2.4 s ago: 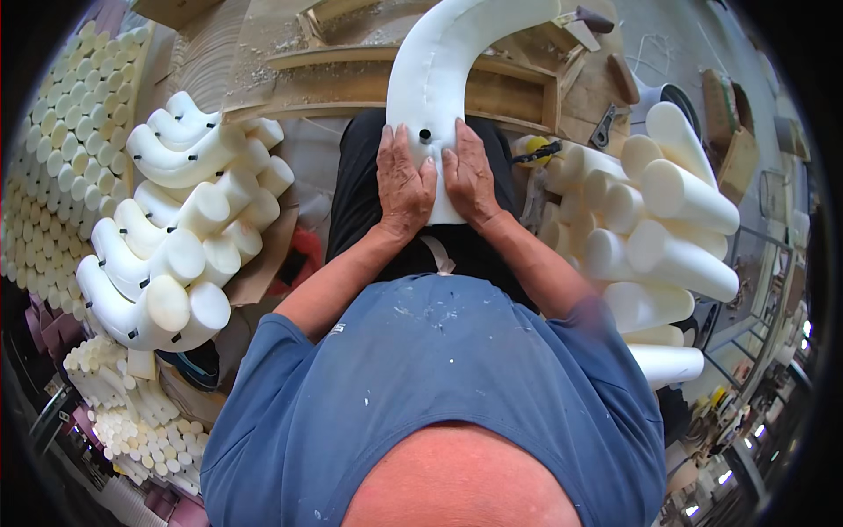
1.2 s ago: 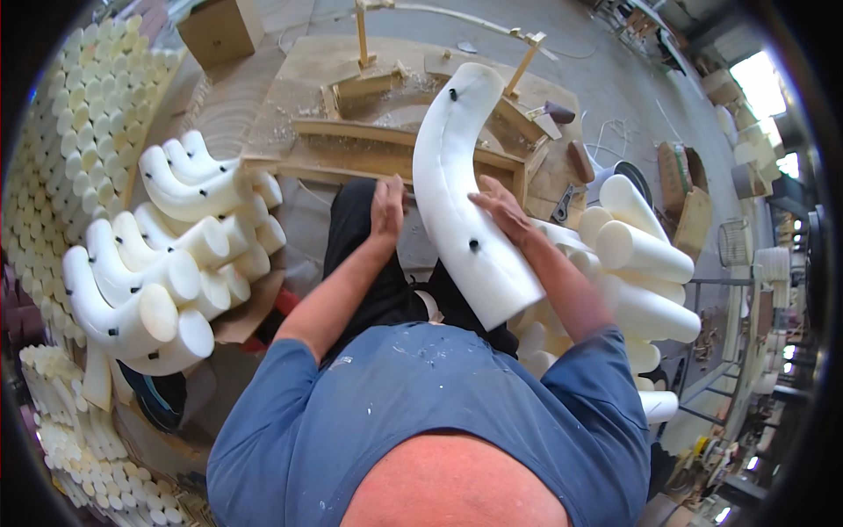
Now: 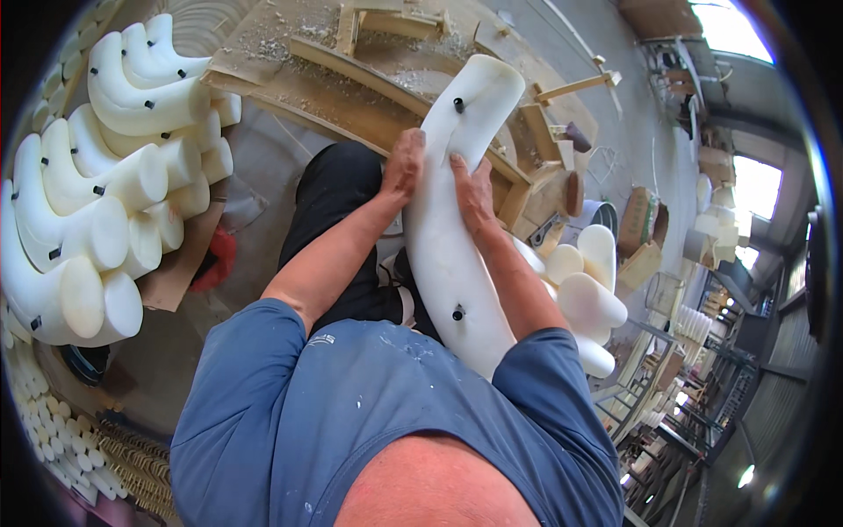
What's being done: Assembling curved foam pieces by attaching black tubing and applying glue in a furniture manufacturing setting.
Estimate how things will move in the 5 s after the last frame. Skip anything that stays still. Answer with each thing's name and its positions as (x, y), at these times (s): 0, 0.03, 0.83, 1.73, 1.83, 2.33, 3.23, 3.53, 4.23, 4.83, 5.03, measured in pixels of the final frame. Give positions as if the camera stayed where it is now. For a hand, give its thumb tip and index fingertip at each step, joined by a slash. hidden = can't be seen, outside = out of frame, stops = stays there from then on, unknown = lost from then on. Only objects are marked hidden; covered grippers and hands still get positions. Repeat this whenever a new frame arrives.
curved white foam piece with two black tubes: (441, 217) (445, 218) (423, 226) (426, 228) (431, 230) (428, 234) (429, 232) (438, 222) (451, 217) (417, 200) (312, 91)
left hand: (422, 134)/(413, 126) (419, 130)/(413, 125) (424, 129)/(409, 111) (430, 137)/(407, 111) (421, 130)/(409, 112) (423, 161)/(401, 131) (428, 161)/(399, 132) (417, 75)/(416, 62) (467, 99)/(479, 82) (401, 126)/(385, 97) (319, 150)/(316, 96)
right hand: (456, 151)/(479, 152) (458, 156)/(479, 155) (447, 136)/(472, 142) (445, 136)/(468, 136) (449, 137)/(470, 136) (444, 153)/(463, 148) (444, 153)/(462, 149) (479, 131)/(492, 127) (471, 119)/(479, 100) (468, 136)/(440, 128) outside

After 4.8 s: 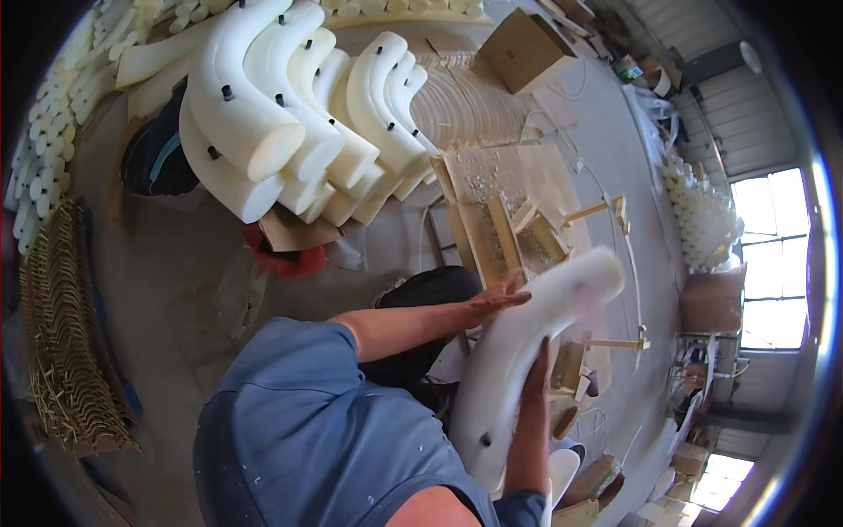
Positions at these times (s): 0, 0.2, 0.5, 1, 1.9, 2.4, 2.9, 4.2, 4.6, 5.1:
curved white foam piece with two black tubes: (507, 345) (533, 250) (452, 82) (380, 65) (369, 81) (371, 90) stops
long white foam cylinder: hidden hidden hidden hidden hidden hidden (578, 515) (642, 492) (563, 363) (553, 345)
left hand: (532, 301)/(522, 281) (509, 277)/(508, 249) (448, 123)/(443, 104) (374, 72)/(343, 76) (378, 95)/(340, 108) (360, 119)/(346, 117) (442, 174)/(457, 193) (507, 289)/(511, 304) (521, 222)/(516, 214) (544, 218)/(537, 185)
right hand: (549, 333)/(532, 321) (582, 225)/(564, 221) (534, 171)/(538, 162) (539, 317)/(539, 316) (520, 396)/(518, 395) (515, 394)/(514, 391) (522, 469)/(526, 474) (533, 477)/(564, 493) (520, 424)/(545, 417) (549, 422)/(555, 434)

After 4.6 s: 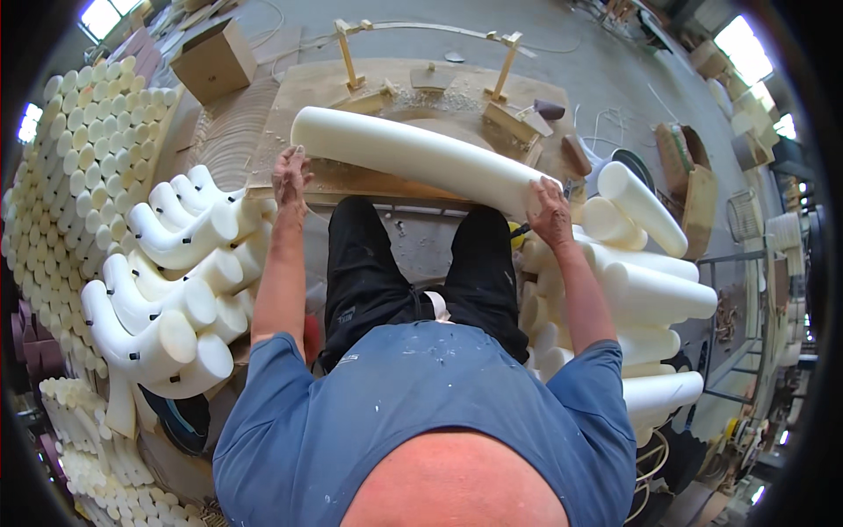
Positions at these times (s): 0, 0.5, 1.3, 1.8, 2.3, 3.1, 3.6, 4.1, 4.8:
long white foam cylinder: (421, 155) (423, 158) (402, 150) (402, 168) (394, 191) (406, 180) (408, 167) (403, 169) (401, 159)
left hand: (297, 146)/(297, 145) (314, 114)/(288, 111) (266, 130)/(256, 136) (285, 165)/(272, 159) (255, 188)/(243, 178) (282, 206)/(274, 212) (286, 156)/(272, 156) (292, 153)/(274, 159) (299, 163)/(279, 173)
right hand: (530, 209)/(535, 179) (549, 175)/(572, 173) (536, 158)/(547, 154) (521, 184)/(543, 178) (553, 201)/(559, 197) (553, 199)/(551, 198) (543, 164)/(543, 180) (517, 157)/(533, 165) (527, 168)/(549, 171)

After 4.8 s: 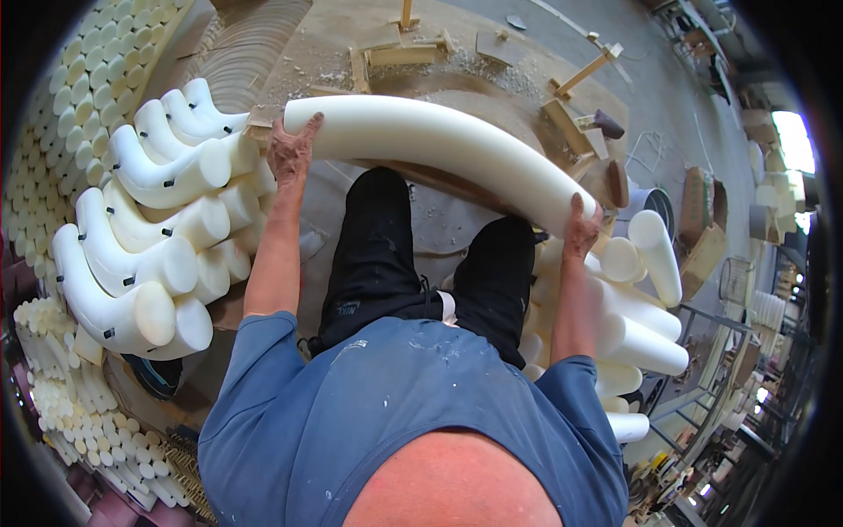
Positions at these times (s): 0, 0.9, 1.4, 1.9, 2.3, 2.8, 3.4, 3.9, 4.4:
long white foam cylinder: (445, 140) (445, 148) (446, 154) (444, 154) (449, 165) (452, 154) (445, 147) (444, 147) (437, 148)
left hand: (321, 114)/(292, 117) (320, 98)/(296, 98) (305, 130)/(282, 118) (311, 153)/(282, 122) (283, 139)/(275, 129) (292, 139)/(284, 143) (320, 116)/(303, 106) (331, 101)/(319, 101) (318, 113)/(305, 98)
right hand: (575, 192)/(592, 198) (572, 175)/(585, 184) (570, 209)/(590, 204) (552, 221)/(589, 205) (595, 238)/(600, 226) (587, 241)/(580, 228) (574, 180)/(583, 194) (564, 173)/(575, 194) (563, 182)/(578, 196)

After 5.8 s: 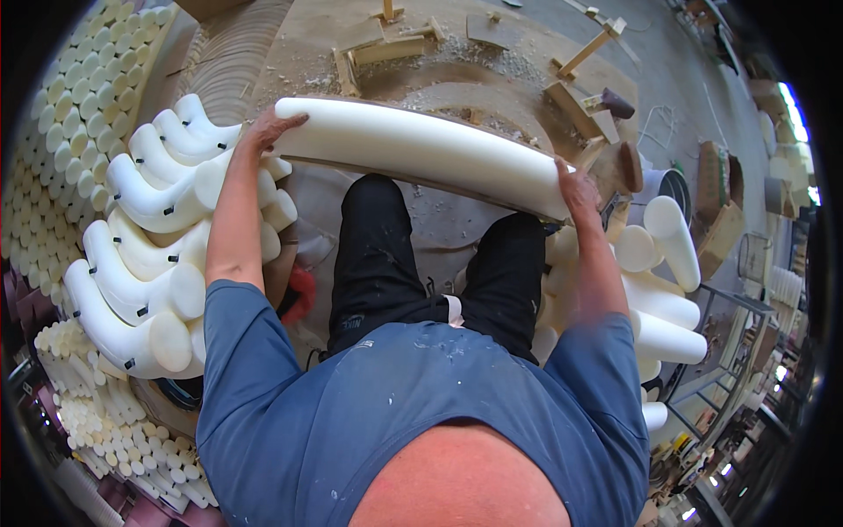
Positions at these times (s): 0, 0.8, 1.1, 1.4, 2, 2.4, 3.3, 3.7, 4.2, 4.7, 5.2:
long white foam cylinder: (424, 145) (407, 159) (442, 157) (439, 141) (411, 139) (408, 124) (405, 149) (402, 147) (406, 148) (418, 143) (408, 145)
dark metal knife: hidden hidden hidden (617, 216) (506, 114) (333, 139) (317, 130) (314, 126) (339, 127) (335, 128) (343, 133)
left hand: (312, 115)/(299, 110) (274, 119)/(269, 115) (289, 132)/(301, 143) (274, 118)/(280, 120) (276, 130)/(291, 130) (283, 126)/(296, 124) (290, 125)/(300, 125) (289, 124)/(298, 124) (292, 121)/(301, 121) (307, 89)/(302, 86) (303, 92)/(300, 91)
right hand: (558, 161)/(576, 174) (548, 159)/(552, 153) (597, 224)/(612, 218) (606, 217)/(626, 216) (503, 135)/(502, 126) (350, 149)/(320, 128) (335, 138)/(310, 118) (331, 131)/(308, 117) (356, 133)/(332, 116) (355, 129)/(324, 122) (372, 134)/(340, 127)

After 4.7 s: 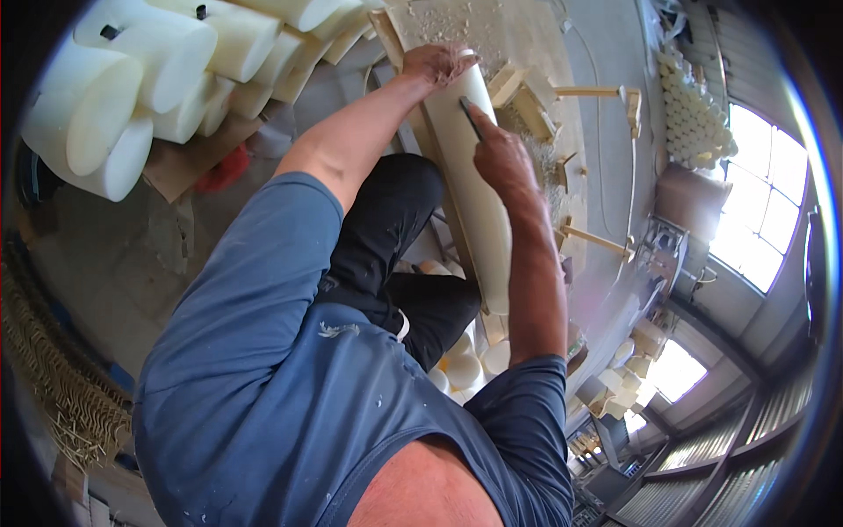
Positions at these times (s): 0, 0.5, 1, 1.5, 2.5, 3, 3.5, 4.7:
long white foam cylinder: (477, 184) (469, 177) (479, 165) (477, 186) (479, 183) (474, 180) (481, 185) (482, 191)
dark metal knife: (474, 123) (467, 128) (476, 147) (492, 177) (491, 207) (481, 210) (480, 209) (487, 233)
left hand: (478, 63)/(466, 49) (473, 60)/(461, 49) (481, 64)/(469, 50) (485, 91)/(481, 76) (496, 130)/(492, 115) (489, 128)/(491, 114) (505, 158)/(500, 145) (500, 159)/(499, 149)
right hand: (487, 144)/(473, 107) (485, 158)/(470, 121) (484, 174)/(473, 139) (504, 207)/(492, 166) (497, 240)/(489, 202) (487, 243)/(484, 205) (483, 243)/(481, 206) (487, 267)/(486, 230)

